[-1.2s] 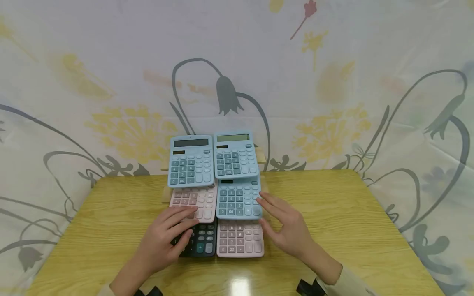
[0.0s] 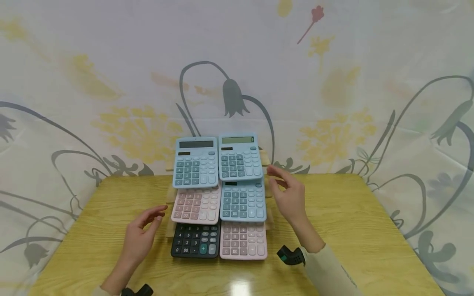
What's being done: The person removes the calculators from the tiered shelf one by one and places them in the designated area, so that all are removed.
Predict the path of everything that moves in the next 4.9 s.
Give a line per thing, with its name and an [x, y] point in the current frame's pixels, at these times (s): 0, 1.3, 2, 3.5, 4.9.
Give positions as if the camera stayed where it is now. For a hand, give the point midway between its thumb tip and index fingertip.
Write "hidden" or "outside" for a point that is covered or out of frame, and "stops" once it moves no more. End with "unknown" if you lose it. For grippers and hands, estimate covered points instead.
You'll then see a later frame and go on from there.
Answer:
light blue calculator: [240, 157] [240, 157] [240, 158] [247, 162] [271, 166]
left hand: [167, 209] [175, 229] stops
right hand: [271, 172] [264, 168] [262, 167] [272, 171] [293, 176]

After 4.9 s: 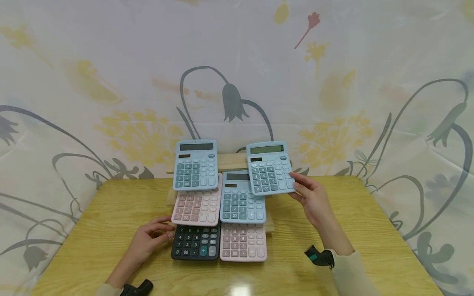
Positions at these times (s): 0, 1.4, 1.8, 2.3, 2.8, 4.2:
light blue calculator: [270, 168] [293, 179] [291, 185] [288, 189] [288, 193] [288, 195]
right hand: [292, 178] [310, 189] [310, 194] [308, 196] [308, 199] [309, 202]

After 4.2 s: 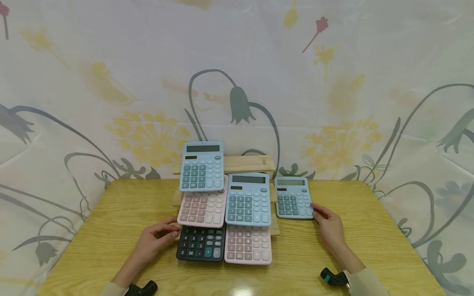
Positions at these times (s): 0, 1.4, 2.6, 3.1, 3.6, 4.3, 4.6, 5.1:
right hand: [314, 206] [308, 207] [309, 204] [304, 194] [293, 185] [273, 181] [259, 180] [237, 180]

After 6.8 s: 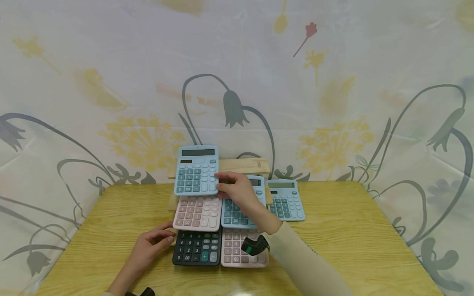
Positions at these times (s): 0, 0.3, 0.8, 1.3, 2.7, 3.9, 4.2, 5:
light blue calculator: [197, 170] [196, 170] [197, 170] [200, 170] [212, 175] [249, 174] [260, 173] [276, 172]
right hand: [217, 180] [216, 181] [217, 179] [221, 178] [233, 183] [270, 184] [280, 183] [296, 183]

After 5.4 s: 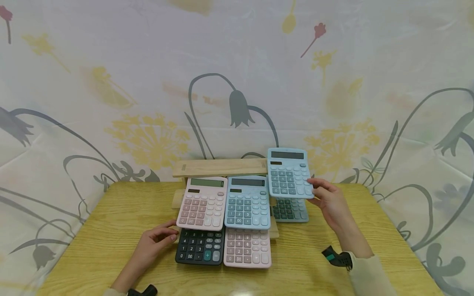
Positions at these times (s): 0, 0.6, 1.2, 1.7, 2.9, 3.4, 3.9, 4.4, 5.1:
light blue calculator: [290, 173] [307, 174] [323, 182] [329, 191] [328, 200] [327, 201] [325, 200] [325, 200] [321, 201]
right hand: [309, 184] [326, 187] [342, 192] [348, 200] [345, 207] [348, 208] [349, 209] [348, 210] [343, 211]

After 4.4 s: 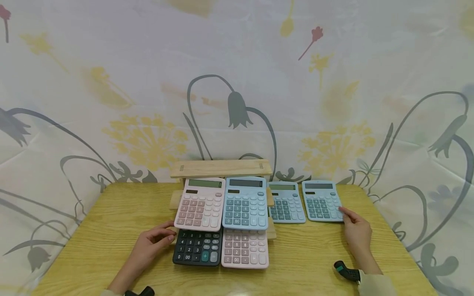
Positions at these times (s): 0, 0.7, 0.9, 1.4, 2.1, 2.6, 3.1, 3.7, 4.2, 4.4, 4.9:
right hand: [344, 211] [340, 211] [339, 211] [341, 211] [343, 208] [332, 202] [316, 203] [294, 209] [283, 213] [279, 215] [272, 219]

